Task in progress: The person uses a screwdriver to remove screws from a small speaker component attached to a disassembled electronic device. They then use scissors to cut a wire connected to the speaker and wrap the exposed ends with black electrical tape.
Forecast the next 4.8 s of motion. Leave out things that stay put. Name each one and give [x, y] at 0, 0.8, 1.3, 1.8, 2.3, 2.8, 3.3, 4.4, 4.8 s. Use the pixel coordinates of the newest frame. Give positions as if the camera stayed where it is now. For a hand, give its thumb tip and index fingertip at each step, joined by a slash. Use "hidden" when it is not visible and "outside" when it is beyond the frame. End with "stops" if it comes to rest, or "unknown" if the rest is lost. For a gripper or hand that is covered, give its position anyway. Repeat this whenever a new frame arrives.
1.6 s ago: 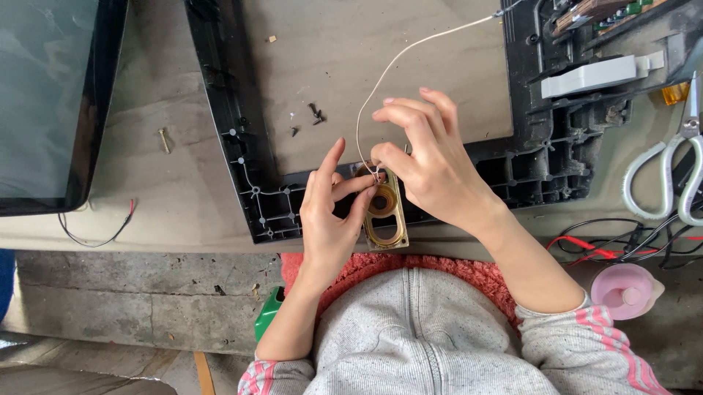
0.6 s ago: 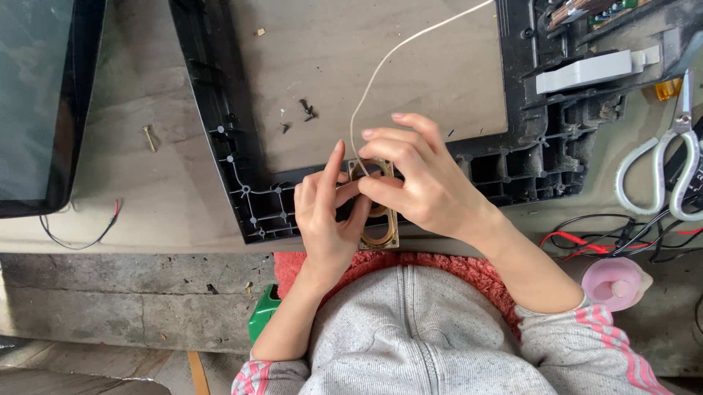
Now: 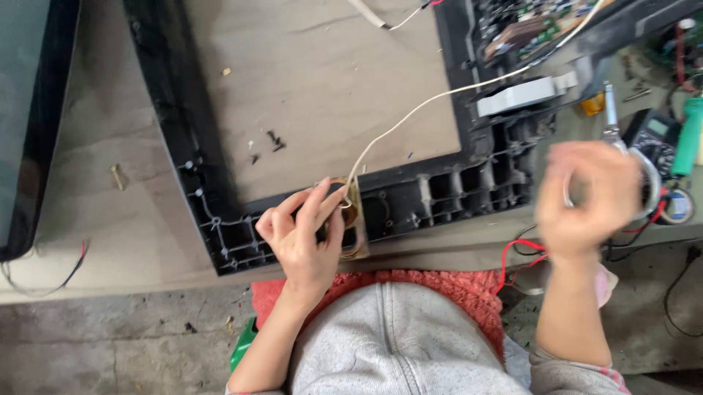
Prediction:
small oval speaker with brass frame: [347, 219] [349, 220] [340, 216] [335, 212] stops
long white speaker wire: [439, 95] [491, 110] [503, 123] [487, 134] stops
roll of black electrical tape: [678, 206] [689, 210] [613, 222] [512, 239] [370, 262] [352, 257] [380, 252] stops
left hand: [325, 201]/[326, 184] [359, 201]/[335, 171] [346, 205]/[333, 170] [347, 238]/[349, 216] [365, 288]/[362, 242] [348, 288]/[358, 224] [375, 264]/[353, 231] [365, 251]/[364, 235] [366, 254]/[359, 233]
right hand: [563, 161]/[553, 164] [685, 222]/[684, 200] unknown

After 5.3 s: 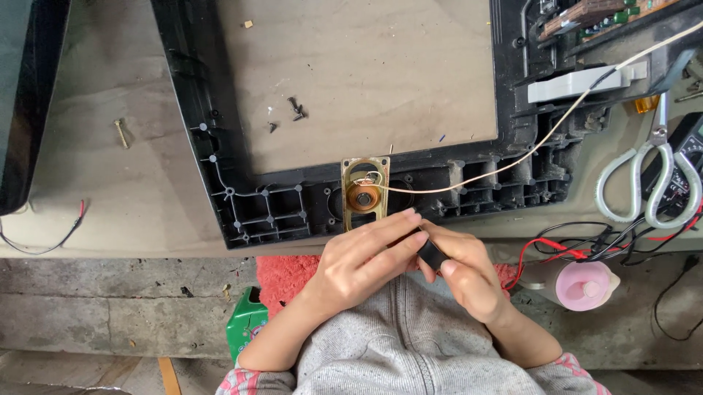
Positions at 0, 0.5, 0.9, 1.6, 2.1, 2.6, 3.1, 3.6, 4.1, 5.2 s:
roll of black electrical tape: [429, 251] [433, 253] [439, 255] [445, 251] [443, 253] [421, 245] [423, 243] [420, 263] [490, 245] [518, 251]
left hand: [419, 250]/[430, 237] [411, 257]/[423, 241] [425, 257]/[436, 244] [424, 255]/[440, 243] [417, 251]/[437, 243] [418, 278]/[415, 256] [395, 260]/[403, 260] [405, 278]/[405, 280] [440, 273]/[443, 282] [476, 282]/[448, 277]
right hand: [440, 265]/[420, 278] [444, 276]/[419, 288] [440, 272]/[426, 284] [444, 269]/[438, 283] [448, 267]/[426, 278] [416, 270]/[407, 238] [420, 260]/[424, 263] [409, 291]/[420, 282] [477, 257]/[455, 245] [558, 269]/[531, 234]

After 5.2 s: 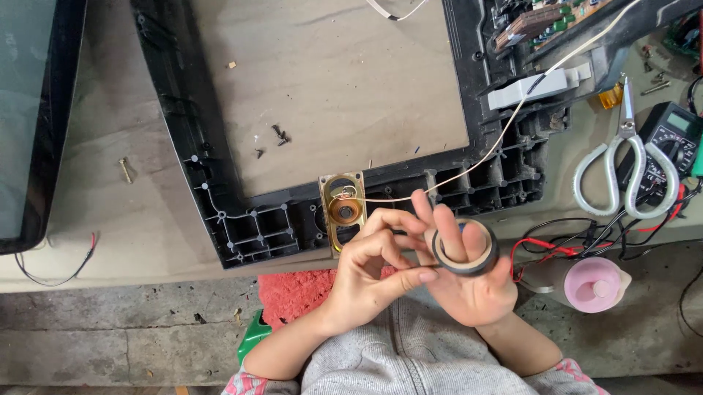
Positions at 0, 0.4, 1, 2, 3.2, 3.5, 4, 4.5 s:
roll of black electrical tape: [465, 247] [457, 262] [427, 262] [386, 234] [464, 216] [464, 227] [459, 261] [484, 255]
scissors with grey loop handles: [626, 147] [626, 147] [626, 147] [680, 294] [472, 297] [469, 302] [642, 160] [622, 129]
left hand: [429, 278]/[403, 276] [418, 283]/[416, 242] [416, 295]/[412, 227] [366, 246]/[406, 203] [448, 243]/[471, 181] [452, 251]/[467, 199] [448, 253]/[470, 220] [456, 239]/[480, 220]
right hand: [504, 261]/[471, 230] [478, 241]/[492, 287] [521, 251]/[489, 231] [667, 324]/[648, 310] [551, 326]/[452, 333] [532, 336]/[453, 334] [606, 178]/[628, 184] [612, 144]/[627, 146]

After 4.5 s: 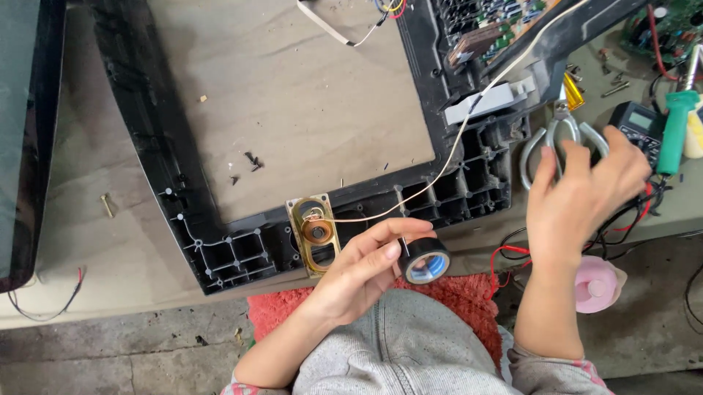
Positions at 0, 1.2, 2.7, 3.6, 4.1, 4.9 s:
roll of black electrical tape: [425, 262] [478, 173] [502, 163] stops
scissors with grey loop handles: [562, 128] [507, 130] stops
short strip of black tape: hidden [282, 286] [310, 297] [333, 279] [325, 276] [323, 271]
left hand: [399, 248]/[427, 227] [268, 300]/[264, 291] [321, 298]/[283, 245] [317, 291]/[311, 244] [312, 279]/[282, 269] [261, 223]/[280, 206]
right hand: [553, 144]/[567, 145] [437, 195]/[448, 176] [327, 294]/[324, 286] [344, 274]/[349, 279] [341, 276]/[347, 281] [332, 265]/[328, 266]

